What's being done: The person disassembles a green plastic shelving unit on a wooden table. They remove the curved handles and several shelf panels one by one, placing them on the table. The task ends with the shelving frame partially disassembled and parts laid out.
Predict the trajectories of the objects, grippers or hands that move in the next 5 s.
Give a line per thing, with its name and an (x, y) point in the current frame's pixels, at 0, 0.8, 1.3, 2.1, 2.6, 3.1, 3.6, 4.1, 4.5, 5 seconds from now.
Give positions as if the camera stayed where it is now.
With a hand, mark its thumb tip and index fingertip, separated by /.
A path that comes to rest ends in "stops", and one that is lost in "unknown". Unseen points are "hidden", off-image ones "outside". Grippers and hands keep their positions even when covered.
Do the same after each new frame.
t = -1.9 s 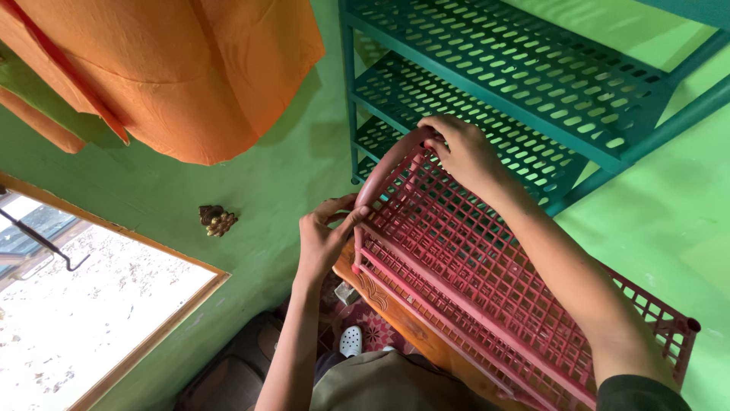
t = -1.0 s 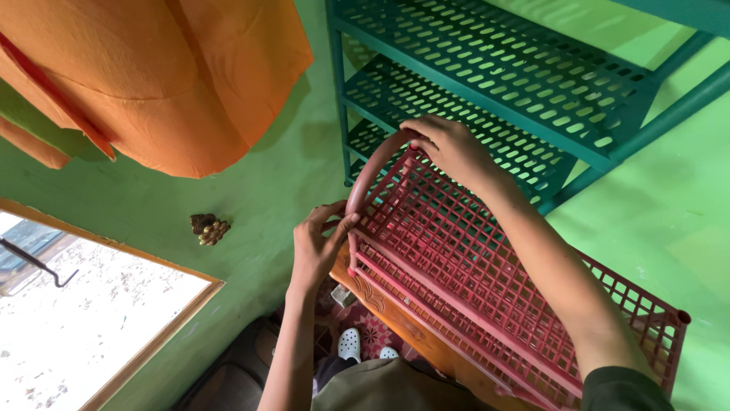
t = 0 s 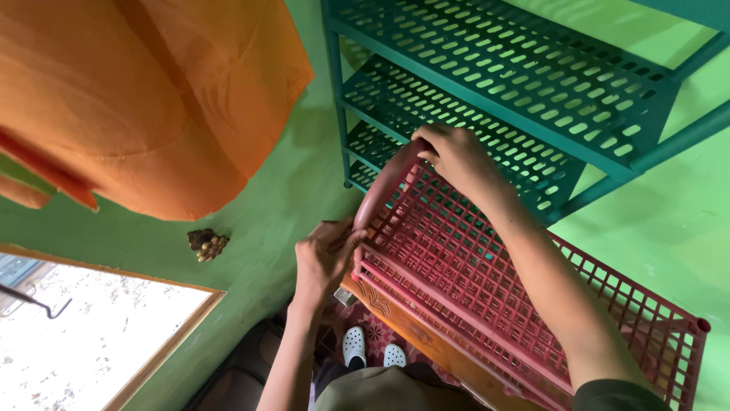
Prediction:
pink curved handle: (388, 177) (384, 199) (402, 200) stops
pink curved handle: hidden hidden hidden (653, 320) (653, 320) (653, 320) (653, 320) (642, 323) (646, 329) (698, 377)
left hand: (364, 234)/(355, 215) (365, 242)/(354, 225) (384, 299)/(395, 297) outside (616, 410)/(614, 394) (623, 352)/(608, 335) (626, 333)/(589, 298) (622, 322)/(591, 312) (614, 334)/(609, 326) outside/(691, 401)
right hand: (421, 153)/(417, 143) (413, 178)/(421, 144) (446, 294)/(460, 306) outside outside (686, 395)/(681, 386) (690, 363)/(708, 352) (675, 359)/(676, 352) (679, 377)/(676, 370) (725, 386)/(714, 370)

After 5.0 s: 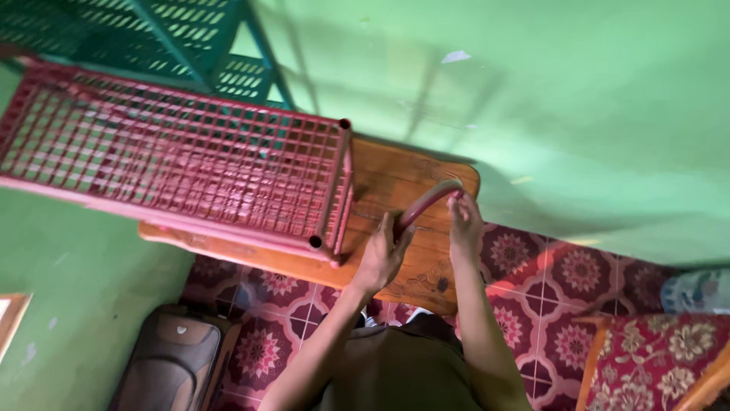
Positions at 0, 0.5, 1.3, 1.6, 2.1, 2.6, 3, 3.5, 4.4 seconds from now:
pink curved handle: (429, 199) (381, 183) (277, 139) (299, 139) (317, 138) (332, 138) (330, 147) (320, 147) (322, 143)
left hand: (412, 228)/(404, 215) (355, 249)/(347, 230) (266, 223)/(246, 199) (283, 220)/(273, 196) (292, 216)/(286, 198) (309, 222)/(296, 201) (312, 222)/(296, 204) (304, 221)/(297, 207) (281, 127)/(291, 123)
right hand: (453, 201)/(454, 193) (405, 159)/(408, 141) (310, 108)/(307, 86) (318, 103)/(314, 83) (330, 99)/(323, 81) (333, 111)/(330, 84) (343, 115)/(336, 97) (339, 112)/(331, 93) (317, 176)/(327, 166)

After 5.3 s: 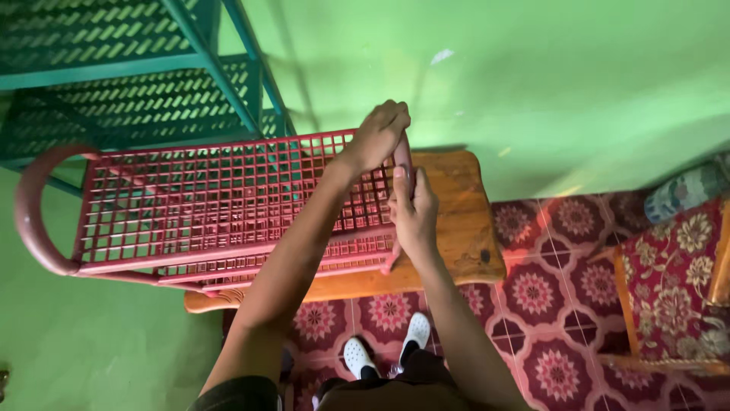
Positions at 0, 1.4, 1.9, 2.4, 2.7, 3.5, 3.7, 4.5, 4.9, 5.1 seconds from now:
pink plastic mesh rack: (245, 211) (285, 202) (309, 202) (315, 191) (320, 194) (420, 211) (460, 208) (551, 161) (609, 152) (636, 148)
pink curved handle: (31, 185) (48, 203) (91, 186) (99, 166) (107, 164) (217, 163) (282, 144) (424, 60) (499, 58) (532, 68)
pink curved handle: (403, 154) (447, 146) (474, 145) (484, 137) (493, 141) (665, 170) outside outside outside outside
left hand: (402, 114)/(400, 125) (232, 297)/(204, 304) (223, 279)/(219, 278) (233, 266)/(231, 265) (239, 271)/(239, 267) (318, 288)/(315, 288) (352, 283)/(349, 284) (433, 217)/(427, 223) (476, 207)/(470, 209) (498, 205)/(494, 204)
right hand: (398, 169)/(397, 180) (400, 255)/(413, 244) (384, 243)/(389, 250) (386, 244)/(391, 245) (393, 248)/(396, 253) (496, 289)/(503, 290) (533, 294)/(538, 297) (609, 249)/(614, 249) (652, 237)/(658, 238) (680, 228)/(685, 235)

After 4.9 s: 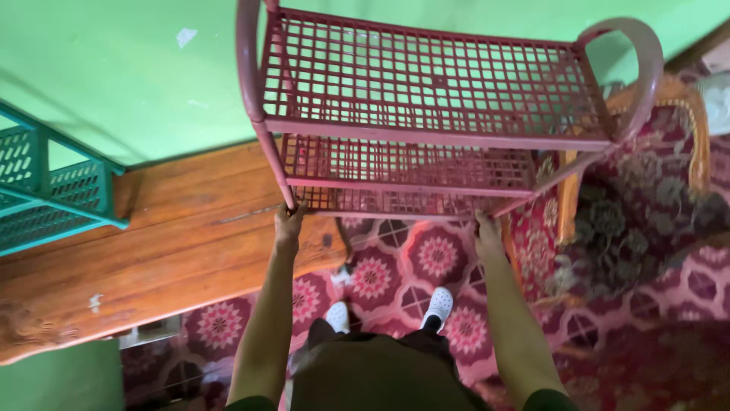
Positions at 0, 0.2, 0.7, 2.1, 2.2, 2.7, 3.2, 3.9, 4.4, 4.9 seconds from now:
pink plastic mesh rack: (422, 123) (450, 115) (481, 103) (407, 159) (401, 164) (393, 175) (385, 173) (411, 154) stops
pink curved handle: (246, 34) (300, 43) (354, 46) (345, 148) (341, 157) (335, 175) (330, 174) (365, 155) stops
pink curved handle: (648, 55) (681, 39) (683, 1) (484, 118) (478, 124) (458, 137) (448, 136) (460, 131) stops
left hand: (306, 198)/(302, 202) (332, 193)/(329, 192) (385, 196)/(378, 197) (361, 214)/(355, 213) (359, 219)/(353, 218) (356, 225)/(349, 223) (349, 217)/(341, 218) (384, 190)/(378, 180) (399, 192)/(395, 183) (408, 203)/(392, 194)
right hand: (475, 201)/(480, 202) (498, 188)/(502, 194) (538, 167)/(544, 169) (440, 178)/(443, 180) (436, 181)/(438, 182) (424, 185)/(427, 184) (418, 187)/(422, 184) (420, 182)/(422, 169) (437, 168)/(439, 157) (432, 183)/(431, 178)

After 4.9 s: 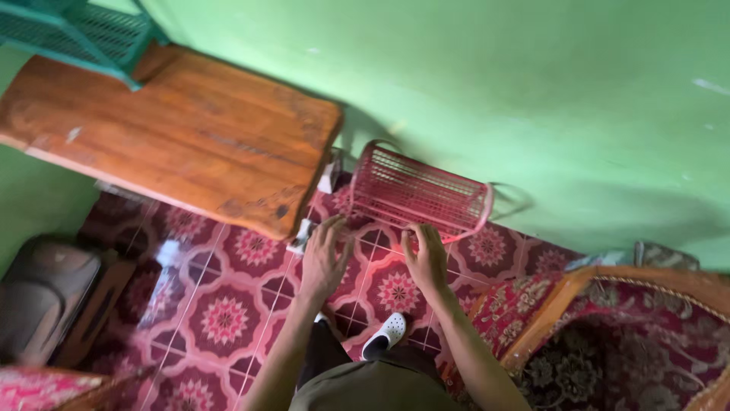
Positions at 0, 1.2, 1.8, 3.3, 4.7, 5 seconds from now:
green plastic shelving unit: (74, 32) (74, 32) (74, 32) outside outside outside
left hand: (352, 239)/(342, 218) (106, 182)/(111, 177) (4, 39)/(17, 37) outside (121, 94)/(134, 93) (115, 83)/(125, 80)
right hand: (404, 235)/(409, 229) (143, 146)/(156, 149) outside outside (88, 49)/(52, 5) (70, 34)/outside

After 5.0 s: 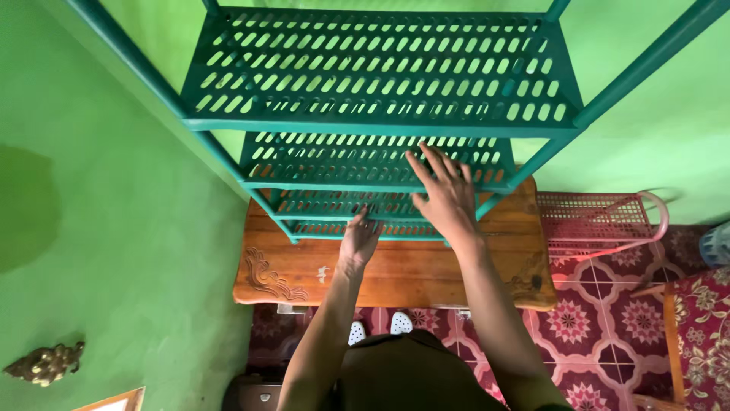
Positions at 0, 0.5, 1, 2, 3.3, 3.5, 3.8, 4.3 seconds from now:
green plastic shelving unit: (379, 103) (362, 96) (381, 133) (425, 152) (375, 173) (361, 175) (356, 171) (347, 170)
left hand: (361, 213)/(360, 206) (340, 215)/(335, 207) (331, 197)/(328, 192) (341, 214)/(340, 205) (287, 232)/(285, 221) (275, 222)/(272, 214) (327, 242)/(279, 240) (347, 239)/(341, 236)
right hand: (416, 193)/(409, 153) (405, 198)/(397, 157) (430, 196)/(426, 146) (417, 226)/(422, 204) (348, 241)/(359, 230) (333, 244)/(349, 224) (367, 254)/(368, 245) (408, 253)/(415, 243)

